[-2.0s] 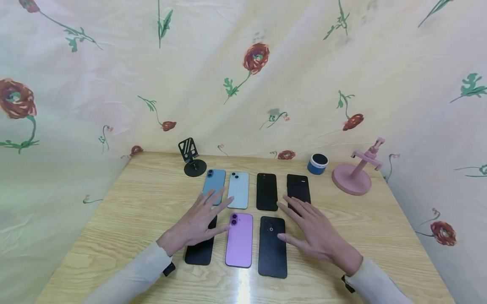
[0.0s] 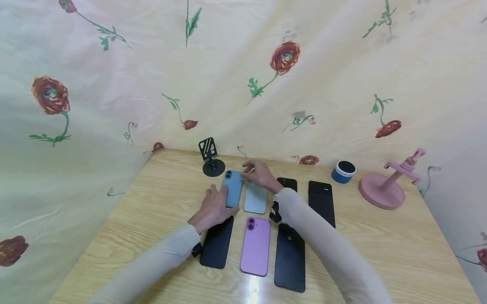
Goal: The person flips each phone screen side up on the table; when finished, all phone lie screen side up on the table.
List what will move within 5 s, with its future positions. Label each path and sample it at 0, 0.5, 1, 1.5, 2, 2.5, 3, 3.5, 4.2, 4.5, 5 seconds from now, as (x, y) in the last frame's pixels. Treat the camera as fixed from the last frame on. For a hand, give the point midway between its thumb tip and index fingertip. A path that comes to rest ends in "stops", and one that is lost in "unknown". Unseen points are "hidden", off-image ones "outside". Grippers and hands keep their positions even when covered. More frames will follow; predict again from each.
left hand: (240, 196) (241, 197) (241, 197) (241, 196) (241, 193) (240, 190) (239, 188) (236, 185) (226, 185) (225, 187) (226, 190)
right hand: (249, 170) (247, 172) (247, 174) (246, 174) (246, 173) (245, 168) (245, 171) (244, 175) (242, 180) stops

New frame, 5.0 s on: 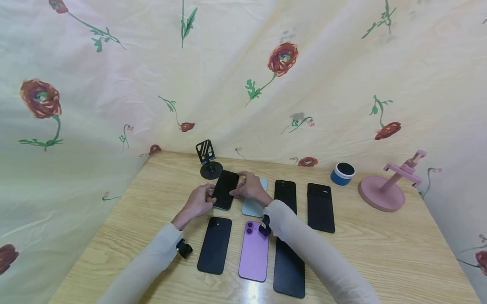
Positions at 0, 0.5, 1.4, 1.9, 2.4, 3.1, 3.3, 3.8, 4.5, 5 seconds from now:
left hand: (223, 193) (224, 195) (228, 192) (244, 193) (257, 196) (266, 203) stops
right hand: (242, 184) (242, 184) (251, 180) (266, 180) (273, 185) stops

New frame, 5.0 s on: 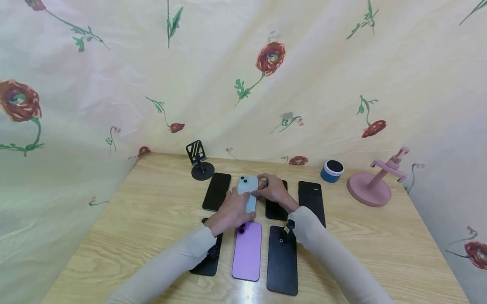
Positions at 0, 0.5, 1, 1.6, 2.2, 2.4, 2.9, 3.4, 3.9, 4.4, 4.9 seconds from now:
left hand: (261, 203) (260, 202) (257, 199) (258, 194) (252, 191) (250, 191) (243, 192) (246, 201) (246, 204) stops

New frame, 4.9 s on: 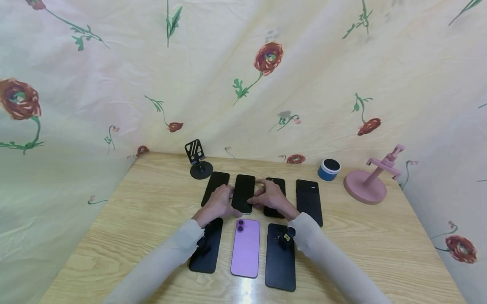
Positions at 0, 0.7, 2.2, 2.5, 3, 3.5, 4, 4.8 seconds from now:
left hand: (246, 203) (257, 195) (290, 205) (292, 208) (292, 206) (292, 205) (292, 205) (289, 198)
right hand: (260, 190) (271, 189) (293, 185) (292, 184) (292, 184) (292, 183) (293, 183) (294, 179)

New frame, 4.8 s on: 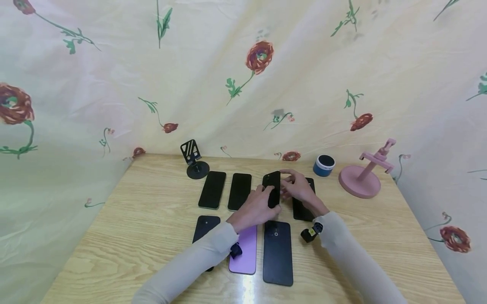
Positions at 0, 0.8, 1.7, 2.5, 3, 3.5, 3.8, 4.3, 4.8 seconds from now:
left hand: (284, 195) (283, 191) (273, 187) (270, 193) (269, 199) stops
right hand: (289, 176) (284, 182) (281, 185) stops

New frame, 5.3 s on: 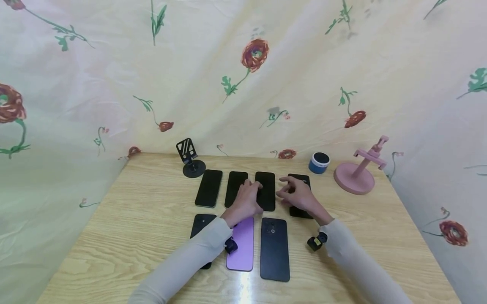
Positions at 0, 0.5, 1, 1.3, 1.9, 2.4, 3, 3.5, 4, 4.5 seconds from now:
left hand: (271, 199) (293, 199) (306, 204) (312, 206) (317, 205) (320, 206) (319, 206) (320, 205) (322, 202) (320, 195)
right hand: (287, 186) (301, 188) (313, 187) (318, 185) (320, 184) (319, 185) (319, 187) (319, 186) (321, 182) (319, 180)

